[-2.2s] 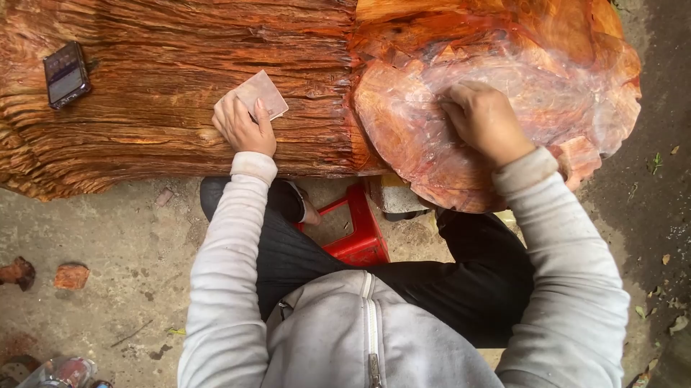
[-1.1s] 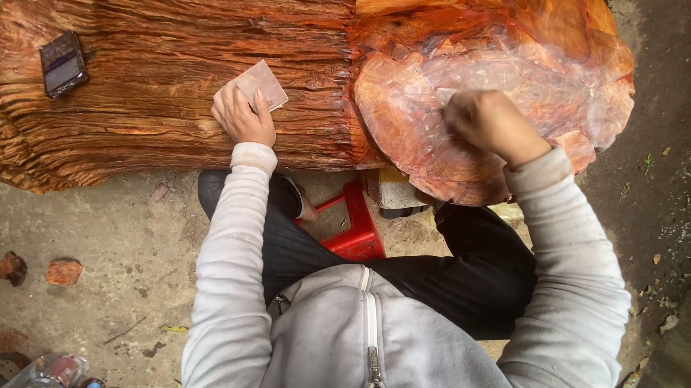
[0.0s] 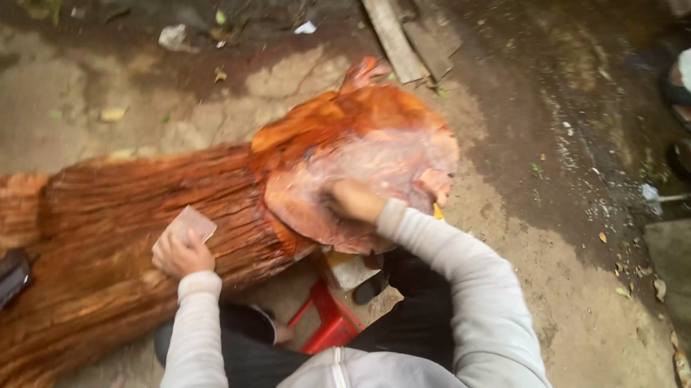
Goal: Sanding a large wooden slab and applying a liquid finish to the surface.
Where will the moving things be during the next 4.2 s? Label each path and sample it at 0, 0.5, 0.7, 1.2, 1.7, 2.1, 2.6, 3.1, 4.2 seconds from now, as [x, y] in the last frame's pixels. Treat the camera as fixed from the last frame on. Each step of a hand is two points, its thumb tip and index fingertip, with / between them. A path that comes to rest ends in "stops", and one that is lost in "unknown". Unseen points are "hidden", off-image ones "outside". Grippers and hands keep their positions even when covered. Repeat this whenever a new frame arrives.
right hand: [326, 206]/[319, 197] [317, 199]/[317, 192] [315, 195]/[284, 163] [243, 77]/outside [327, 204]/[333, 202] [332, 200]/[331, 200] [333, 206]/[328, 201] [321, 205]/[316, 199] [337, 207]/[339, 200]

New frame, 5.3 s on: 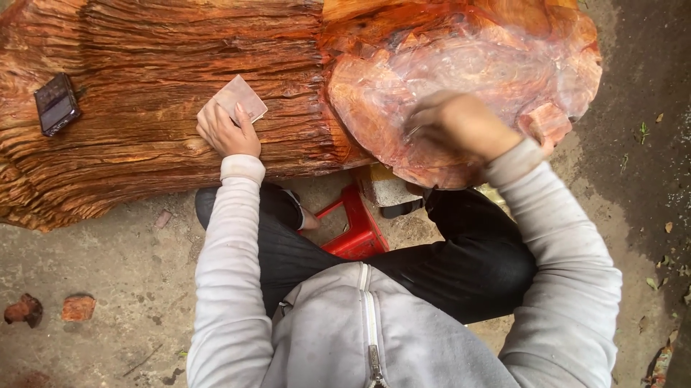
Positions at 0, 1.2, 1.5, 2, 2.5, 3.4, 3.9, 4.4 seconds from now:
small worn scrap of sandpaper: hidden [380, 170] [402, 151] [440, 118] [418, 133] [433, 122] [406, 137] [426, 123]
right hand: [411, 136]/[409, 132] [381, 168]/[389, 170] [440, 88]/[446, 87] [435, 121]/[434, 111] [419, 135]/[413, 126] [430, 122]/[427, 114] [412, 136]/[400, 128] [421, 129]/[419, 120]

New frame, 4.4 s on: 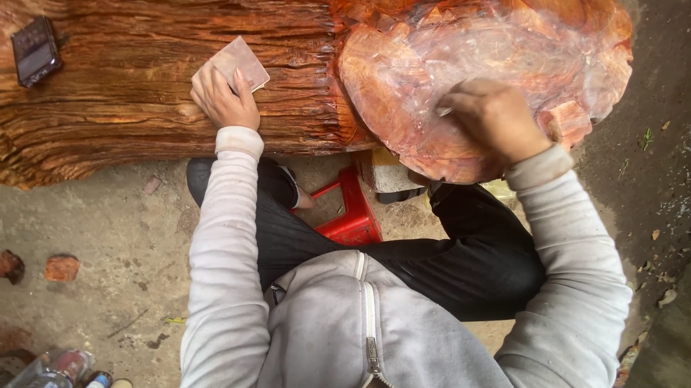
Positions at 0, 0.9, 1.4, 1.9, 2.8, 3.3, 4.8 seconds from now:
small worn scrap of sandpaper: [444, 110] [426, 124] [442, 115] [448, 108] [461, 48] [492, 25] [484, 27]
right hand: [437, 115]/[436, 106] [431, 120]/[427, 120] [443, 111]/[436, 112] [448, 111]/[445, 102] [472, 50]/[463, 45] [493, 34]/[494, 25] [486, 36]/[483, 27]

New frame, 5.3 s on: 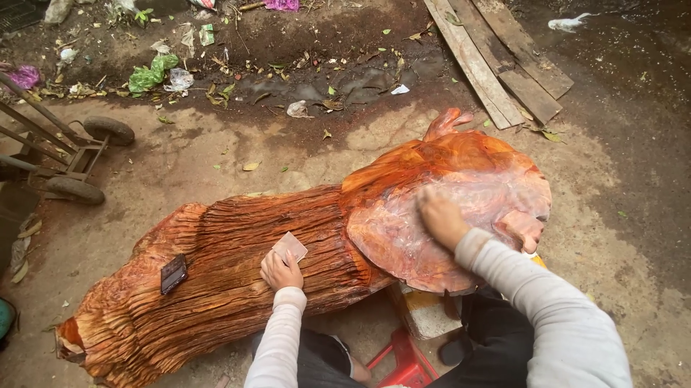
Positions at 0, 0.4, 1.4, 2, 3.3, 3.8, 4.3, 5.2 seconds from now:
small worn scrap of sandpaper: [421, 198] [417, 201] [427, 190] [399, 216] [406, 204] hidden hidden hidden
right hand: [423, 204]/[422, 202] [418, 209]/[415, 204] [430, 195]/[427, 192] [403, 223]/[396, 215] [407, 214]/[403, 209] [447, 180]/[443, 181] [475, 172]/[468, 173] [497, 167]/[492, 177]

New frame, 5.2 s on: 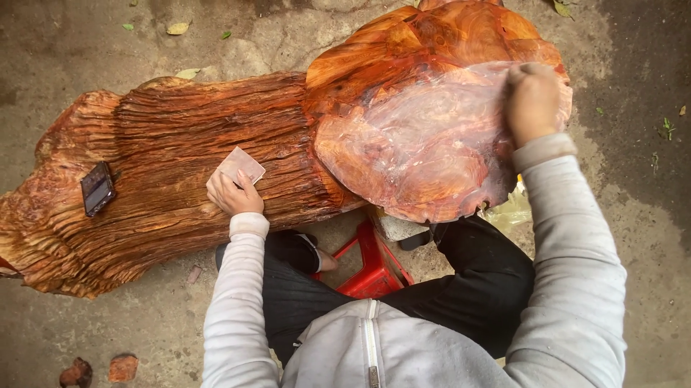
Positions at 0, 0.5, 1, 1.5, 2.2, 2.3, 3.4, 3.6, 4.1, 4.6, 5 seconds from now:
folded pinkish square of sandpaper: [240, 169] [240, 168] [237, 168] [227, 179] [228, 180] [228, 177] [252, 143] stops
small worn scrap of sandpaper: hidden [551, 86] [501, 192] hidden hidden hidden hidden hidden hidden hidden hidden
left hand: [239, 173]/[228, 176] [238, 172]/[226, 174] [237, 171]/[222, 173] [230, 181]/[216, 187] [230, 182]/[215, 187] [228, 179]/[215, 184] [249, 148]/[240, 153] stops
right hand: [515, 68]/[506, 81] [552, 89]/[552, 71] [494, 190]/[500, 183] [486, 152]/[489, 157] [501, 143]/[497, 144] [504, 144]/[500, 144] [481, 88]/[480, 83] [486, 80]/[483, 77] [478, 107]/[482, 109] [466, 104]/[470, 105] [467, 100]/[470, 100]

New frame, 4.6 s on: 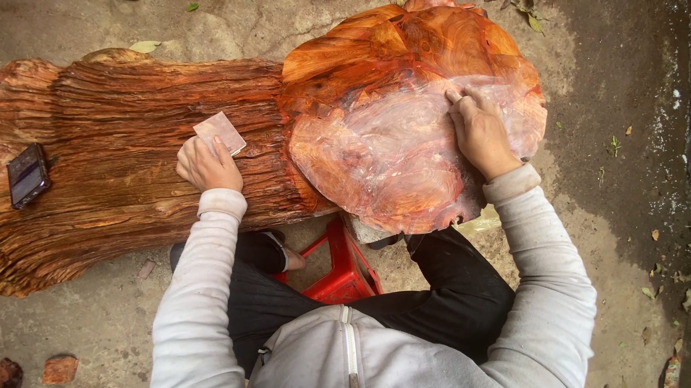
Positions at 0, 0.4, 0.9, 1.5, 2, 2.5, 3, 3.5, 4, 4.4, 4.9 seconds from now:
right hand: [451, 112]/[455, 113] [452, 108]/[455, 108] [455, 112]/[458, 111] [470, 109]/[472, 110] [473, 108]/[474, 109] [473, 111]/[475, 111] [472, 110]/[473, 110] [457, 113]/[459, 111] [454, 106]/[455, 105] [458, 102]/[462, 103] [472, 104]/[474, 105]

